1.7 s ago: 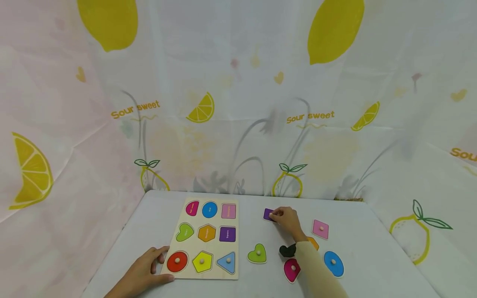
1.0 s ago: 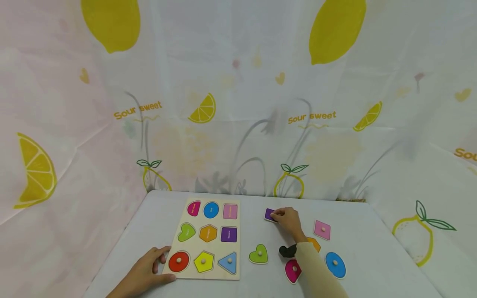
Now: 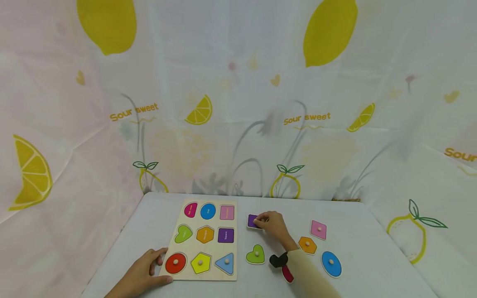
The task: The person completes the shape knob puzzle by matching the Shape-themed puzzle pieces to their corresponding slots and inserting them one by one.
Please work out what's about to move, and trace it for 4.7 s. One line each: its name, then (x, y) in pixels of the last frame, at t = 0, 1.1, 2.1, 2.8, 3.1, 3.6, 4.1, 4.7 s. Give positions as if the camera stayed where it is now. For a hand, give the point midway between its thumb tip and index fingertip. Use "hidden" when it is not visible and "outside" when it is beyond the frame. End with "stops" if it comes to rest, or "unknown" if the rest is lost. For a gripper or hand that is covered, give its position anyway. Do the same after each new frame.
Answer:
purple rectangle puzzle piece: (255, 221) (238, 227) (227, 233) stops
right hand: (251, 223) (234, 229) (222, 234) (221, 236) (220, 236) (222, 236) (243, 233) (273, 240)

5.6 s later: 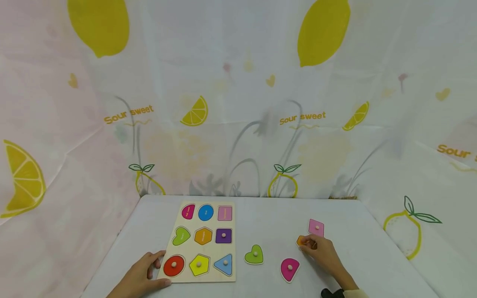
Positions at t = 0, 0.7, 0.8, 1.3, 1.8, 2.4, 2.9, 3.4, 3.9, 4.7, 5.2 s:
orange hexagon puzzle piece: (305, 243) (305, 244) (305, 244) (302, 243) (295, 241) (283, 241) (273, 240) (264, 239) (255, 238) (240, 234) (230, 232)
right hand: (298, 247) (302, 245) (302, 245) (299, 244) (291, 241) (279, 242) (268, 240) (260, 239) (251, 238) (236, 235) (226, 232)

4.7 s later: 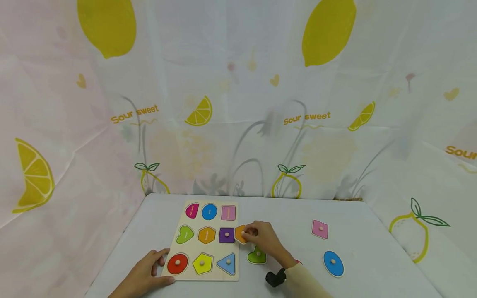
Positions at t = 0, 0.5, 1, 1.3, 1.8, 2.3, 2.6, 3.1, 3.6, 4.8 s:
orange hexagon puzzle piece: (243, 233) (233, 231) (223, 231) (217, 232) (209, 233) stops
right hand: (239, 235) (229, 232) (218, 232) (213, 233) (204, 234) (201, 235) (200, 236) (210, 236) (235, 246) (253, 257)

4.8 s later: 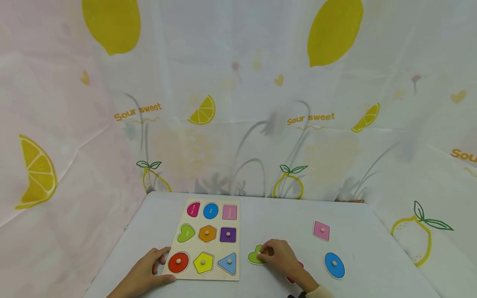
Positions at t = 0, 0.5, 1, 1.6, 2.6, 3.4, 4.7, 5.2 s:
green heart puzzle piece: (258, 255) (259, 253) (256, 249) (248, 244) (232, 239) (218, 238) (199, 233) (193, 231)
right hand: (254, 257) (255, 253) (251, 250) (244, 245) (227, 239) (213, 239) (195, 233) (189, 231)

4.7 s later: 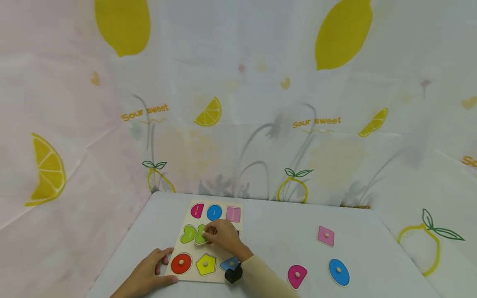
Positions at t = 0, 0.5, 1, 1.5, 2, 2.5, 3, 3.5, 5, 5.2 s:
green heart puzzle piece: (203, 234) (197, 232) (195, 232) (194, 232) (190, 234) stops
right hand: (198, 235) (192, 232) (191, 232) (190, 233) (186, 234) (184, 235) (200, 231) (231, 230) (307, 232) (315, 234)

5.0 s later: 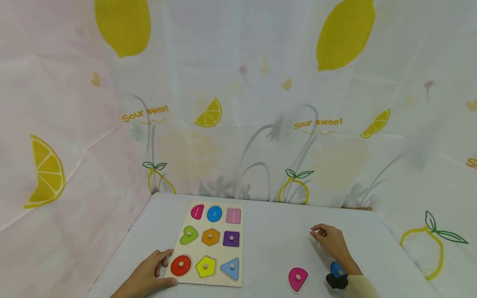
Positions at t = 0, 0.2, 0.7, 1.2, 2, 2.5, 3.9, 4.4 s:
pink square puzzle piece: hidden hidden (327, 238) (327, 238) (323, 238) (318, 238) (298, 235) (290, 233)
right hand: (308, 234) (316, 236) (325, 238) (326, 239) (321, 238) (315, 239) (295, 236) (287, 233)

